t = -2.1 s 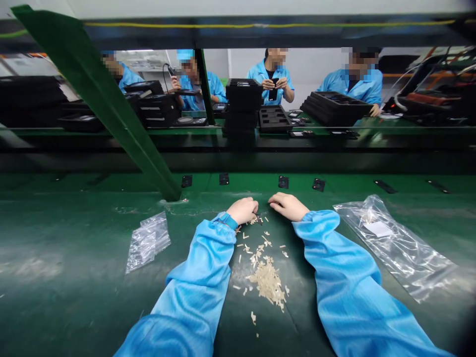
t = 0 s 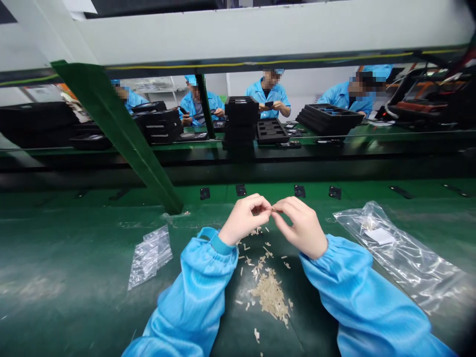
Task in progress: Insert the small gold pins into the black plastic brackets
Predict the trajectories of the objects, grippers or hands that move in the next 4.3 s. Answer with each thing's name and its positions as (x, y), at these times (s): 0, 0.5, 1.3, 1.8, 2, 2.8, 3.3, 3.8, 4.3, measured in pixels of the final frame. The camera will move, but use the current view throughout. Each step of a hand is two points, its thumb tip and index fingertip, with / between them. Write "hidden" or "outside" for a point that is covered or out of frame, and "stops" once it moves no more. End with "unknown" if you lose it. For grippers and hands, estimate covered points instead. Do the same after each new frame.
small gold pin: (271, 209) (275, 223) (277, 223) (277, 222) (277, 222) (278, 226) (277, 228) (275, 225) (283, 224)
left hand: (267, 212)/(268, 215) (269, 228)/(272, 234) (271, 226)/(275, 233) (272, 226)/(274, 234) (270, 225)/(274, 232) (271, 229)/(271, 235) (271, 230)/(271, 235) (272, 227)/(269, 227) (275, 221)/(275, 226)
right hand: (274, 211)/(272, 214) (279, 227)/(273, 229) (282, 225)/(276, 229) (282, 223)/(277, 229) (280, 223)/(276, 229) (287, 226)/(286, 233) (286, 225)/(285, 235) (286, 231)/(278, 234) (291, 221)/(289, 226)

